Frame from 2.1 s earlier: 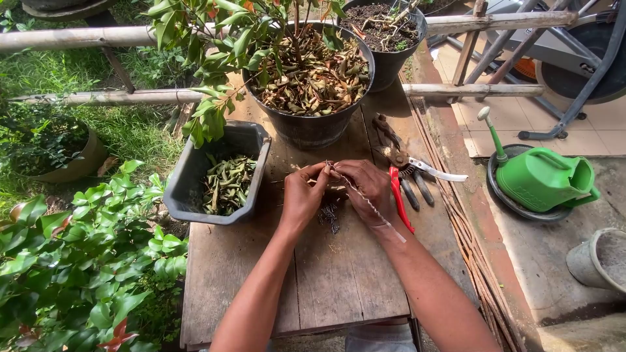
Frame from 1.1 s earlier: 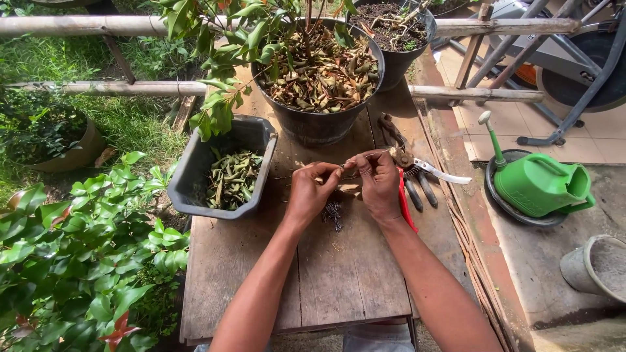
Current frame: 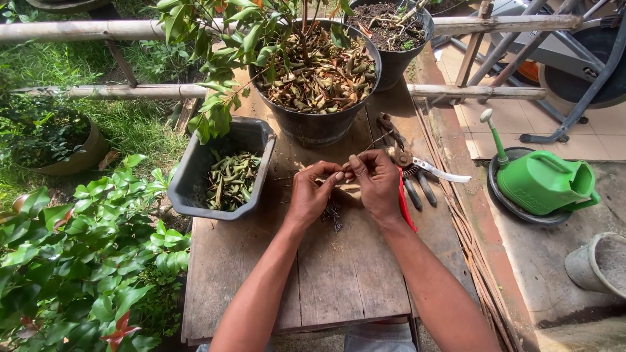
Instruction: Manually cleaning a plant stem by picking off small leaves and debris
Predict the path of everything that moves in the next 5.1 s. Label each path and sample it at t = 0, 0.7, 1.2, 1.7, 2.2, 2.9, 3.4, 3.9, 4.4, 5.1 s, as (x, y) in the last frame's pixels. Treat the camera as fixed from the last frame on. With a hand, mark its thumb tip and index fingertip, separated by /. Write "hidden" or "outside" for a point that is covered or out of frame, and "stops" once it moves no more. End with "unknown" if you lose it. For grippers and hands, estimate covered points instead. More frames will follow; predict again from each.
thin kinked wire-like strand: (363, 152) (376, 141) (353, 167) (350, 169) (359, 161) (357, 180) (355, 168) (346, 171) stops
left hand: (344, 172)/(345, 170) (341, 170)/(342, 169) (332, 169)/(335, 172) (332, 166)/(333, 174) (343, 171)/(342, 168) (324, 162)/(324, 160) (330, 160)/(334, 164) (329, 162)/(332, 162) stops
right hand: (350, 156)/(353, 163) (348, 155)/(355, 155) (338, 163)/(346, 163) (337, 165)/(345, 166) (353, 158)/(358, 157) (339, 169)/(345, 171) (347, 162)/(353, 164) (341, 165)/(342, 168) (333, 169)/(340, 173) (339, 169)/(346, 175)

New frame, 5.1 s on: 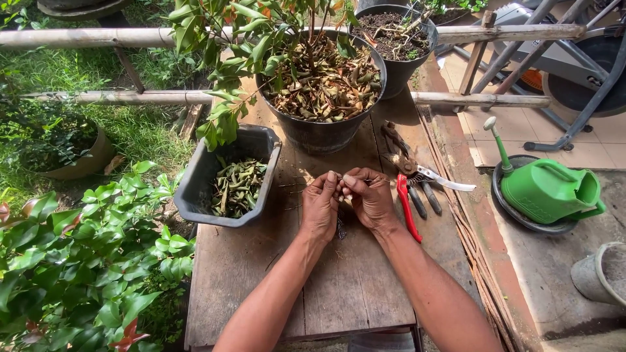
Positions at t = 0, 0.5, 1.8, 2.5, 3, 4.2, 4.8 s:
left hand: (332, 172)/(338, 174) (344, 175)/(340, 172) (330, 168)/(328, 169) (327, 168)/(334, 171) (308, 163)/(326, 164) (335, 171)/(340, 175) (330, 171)/(334, 174)
right hand: (344, 177)/(351, 182) (347, 172)/(352, 177) (336, 176)/(336, 174) (340, 175)/(339, 179) (350, 171)/(349, 175) stops

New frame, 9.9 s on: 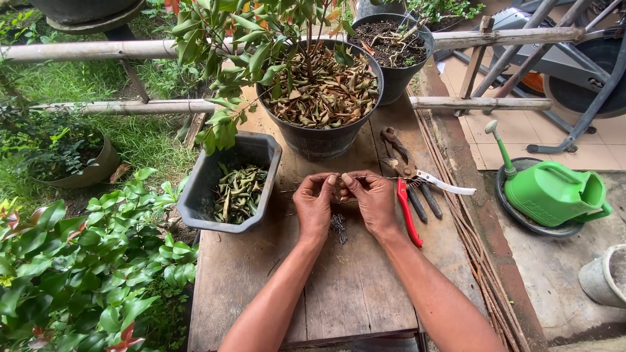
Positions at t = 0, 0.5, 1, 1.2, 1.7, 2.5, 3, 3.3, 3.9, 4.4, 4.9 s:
right hand: (344, 175)/(344, 178) (351, 169)/(345, 175) (351, 171)/(344, 173) (352, 172)/(345, 175) (349, 172)/(343, 178) (354, 170)/(348, 174) (348, 173)/(345, 178) (347, 174)/(344, 178) (350, 173)/(348, 178) (358, 168)/(350, 173) (357, 169)/(349, 172)

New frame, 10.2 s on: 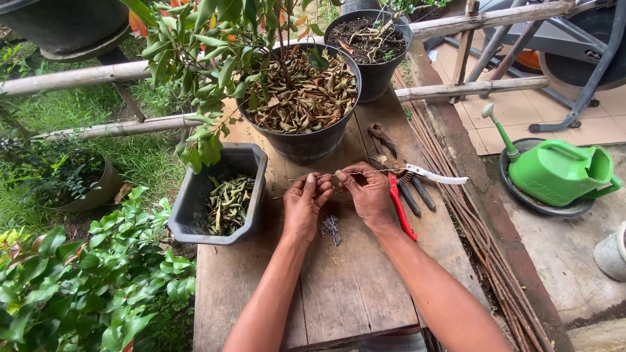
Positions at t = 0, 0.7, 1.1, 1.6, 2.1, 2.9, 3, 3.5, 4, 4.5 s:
left hand: (311, 176)/(318, 173) (323, 179)/(323, 177) (320, 179)/(319, 177) stops
right hand: (337, 171)/(340, 174) (332, 175)/(335, 177) (334, 173)/(335, 176) (336, 171)/(333, 174) (333, 171)/(333, 174) (339, 169)/(336, 176) (341, 167)/(337, 174) (347, 164)/(340, 172) (356, 161)/(348, 170) (341, 169)/(340, 176)

